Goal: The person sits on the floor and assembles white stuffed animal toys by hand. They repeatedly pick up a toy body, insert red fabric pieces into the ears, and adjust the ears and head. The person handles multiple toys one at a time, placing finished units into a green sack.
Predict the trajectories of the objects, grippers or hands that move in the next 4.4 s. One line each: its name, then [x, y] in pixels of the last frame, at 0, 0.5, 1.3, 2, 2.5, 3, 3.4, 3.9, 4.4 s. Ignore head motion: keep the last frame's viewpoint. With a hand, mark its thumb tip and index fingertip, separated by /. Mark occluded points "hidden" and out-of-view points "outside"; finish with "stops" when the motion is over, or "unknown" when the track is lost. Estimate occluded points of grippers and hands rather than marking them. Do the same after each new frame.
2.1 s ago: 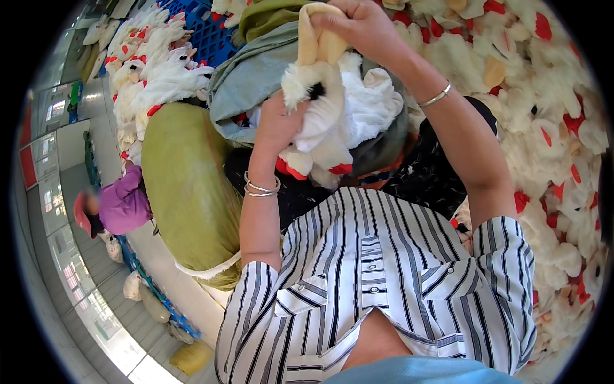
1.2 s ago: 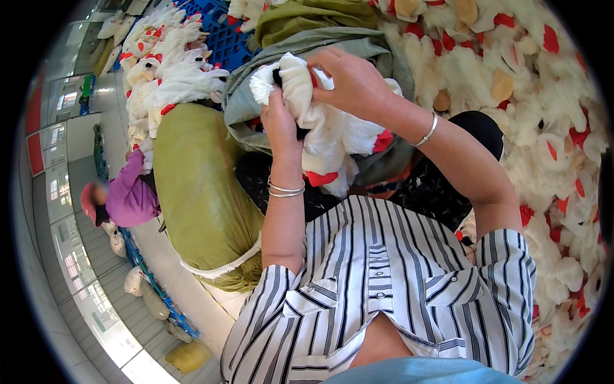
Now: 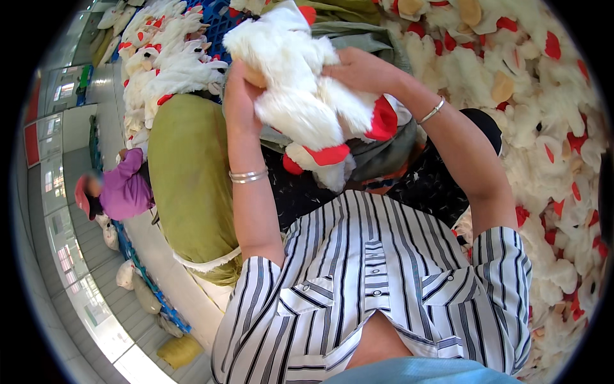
white plush lamb skin with red feet: [297, 82] [331, 78] hidden hidden hidden hidden hidden hidden hidden
white plush lamb skin with red feet: [328, 173] [328, 173] [328, 173] [341, 109] [332, 78] [370, 85] [383, 86] [361, 93] [313, 85]
left hand: [238, 61]/[257, 48] [293, 96]/[291, 81] [218, 103]/[223, 99] [306, 128]/[301, 115] [231, 84]/[250, 66] [295, 90]/[279, 63] [295, 86]/[299, 79] [276, 100]/[282, 97] [272, 100]/[279, 90]
right hand: [322, 74]/[328, 74] [335, 48]/[345, 55] unknown

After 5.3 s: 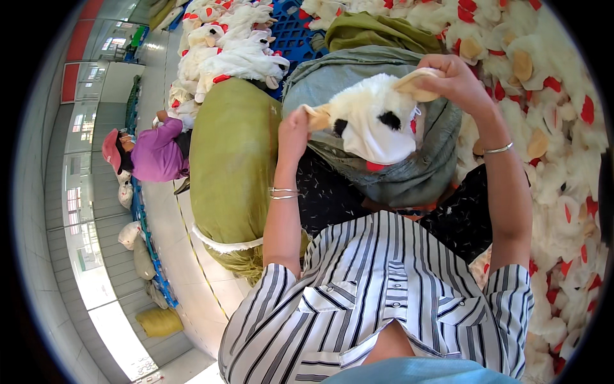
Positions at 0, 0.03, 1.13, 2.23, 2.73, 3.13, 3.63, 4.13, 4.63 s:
white plush lamb skin with red feet: [374, 120] [375, 122] [372, 114] [396, 116] [384, 95] [405, 103] [401, 111] [406, 122] [415, 99]
left hand: [302, 109]/[308, 111] [310, 111]/[312, 111] [332, 80]/[346, 74] [381, 107]/[379, 102] [354, 90]/[362, 84] [384, 116]/[380, 104] [365, 108]/[368, 99] [395, 101]/[383, 94] [364, 120]/[355, 103]
right hand: [418, 79]/[418, 81] [414, 83]/[415, 86] [387, 96]/[393, 89] [426, 54]/[417, 63] [400, 74]/[395, 78] [416, 64]/[407, 69] [404, 86]/[397, 87] [408, 68]/[407, 77] [469, 49]/[462, 46]

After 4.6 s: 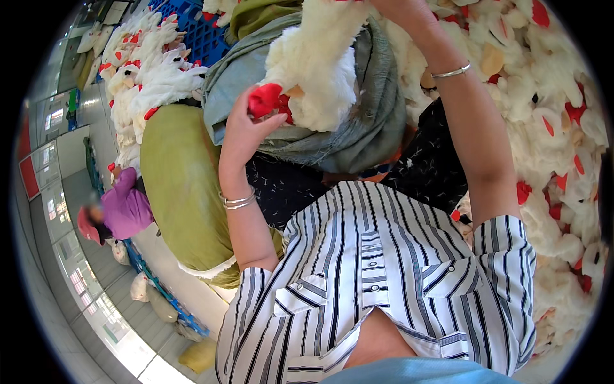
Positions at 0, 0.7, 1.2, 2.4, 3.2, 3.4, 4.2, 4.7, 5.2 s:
white plush lamb skin with red feet: [315, 62] [317, 82] [313, 90] [319, 83] [323, 83] [330, 85] [308, 100] [320, 100] [321, 103]
left hand: [277, 105]/[263, 92] [297, 68]/[300, 59] [266, 49]/[275, 46] [287, 64]/[282, 61] [294, 66]/[286, 67] [304, 64]/[292, 55] [241, 70]/[236, 66] [260, 67]/[256, 56] [271, 69]/[269, 65]
right hand: outside [315, 39]/[298, 37] [294, 58]/[303, 43] [299, 43]/[290, 39] [310, 39]/[304, 25] [317, 37]/[317, 35] [281, 60]/[285, 54] [287, 62]/[284, 46] [288, 59]/[281, 49]

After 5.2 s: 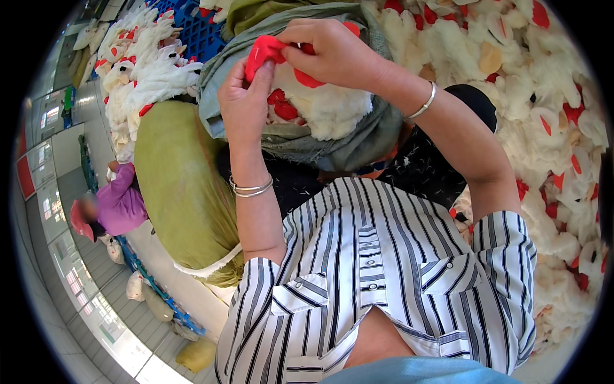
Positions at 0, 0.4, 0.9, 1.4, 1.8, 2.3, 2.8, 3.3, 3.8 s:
white plush lamb skin with red feet: [319, 98] [323, 97] [319, 100] [325, 102] [326, 103] [329, 100] [323, 98] [322, 95] [256, 93]
left hand: [269, 63]/[267, 59] [270, 66]/[269, 62] [249, 64]/[246, 60] [273, 68]/[273, 64] [266, 66]/[269, 68] [277, 64]/[280, 61] [239, 75]/[240, 67] [246, 72]/[240, 63] [132, 129]/[131, 105]
right hand: [286, 53]/[280, 43] [292, 52]/[290, 49] [278, 74]/[291, 73] [293, 65]/[296, 66] [291, 68]/[297, 70] [286, 62]/[297, 64] [284, 64]/[281, 43] [293, 58]/[302, 53] [310, 93]/[330, 84]

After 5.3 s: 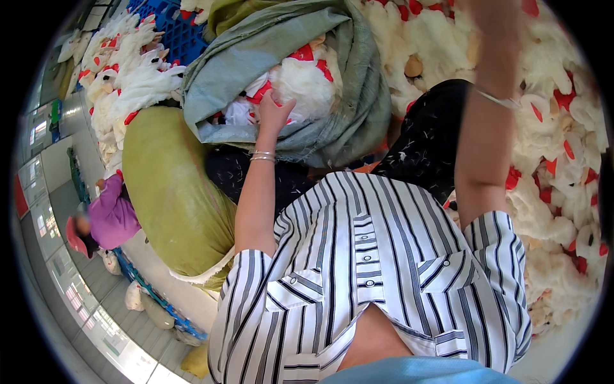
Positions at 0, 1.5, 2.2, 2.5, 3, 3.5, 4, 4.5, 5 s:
white plush lamb skin with red feet: [302, 84] [282, 70] [281, 114] [222, 119] [281, 130] [289, 121] [281, 105] [306, 112] [303, 93]
left hand: [292, 101]/[273, 91] [224, 99]/[231, 98] [244, 83]/[253, 72] [202, 90]/[206, 70] [214, 66]/[226, 60] [146, 121]/[173, 142] [164, 112]/[175, 139] [287, 87]/[278, 75] [279, 97]/[276, 84]

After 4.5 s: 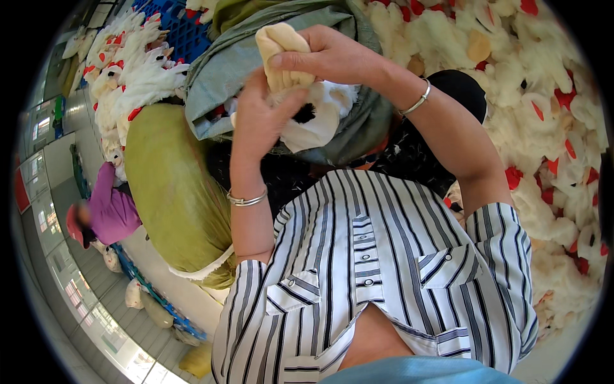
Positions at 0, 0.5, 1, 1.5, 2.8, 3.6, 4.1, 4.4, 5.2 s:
white plush lamb skin with red feet: [305, 106] [303, 87] [297, 105] [296, 106] [288, 97] [282, 97] [277, 95] [274, 97] [273, 95]
left hand: [287, 81]/[278, 69] [279, 91]/[277, 79] [267, 93]/[271, 86] [257, 77]/[263, 70] [249, 66]/[262, 57] [229, 75]/[243, 63] [215, 80]/[227, 65] [217, 80]/[228, 65] [227, 70]/[237, 55]
right hand: [273, 62]/[281, 68] [288, 26]/[285, 34] [301, 2]/[304, 9] [283, 75]/[280, 69] [279, 93]/[297, 84] [290, 50]/[291, 52] [288, 48]/[279, 49] [285, 61]/[279, 55] [284, 63]/[282, 81]

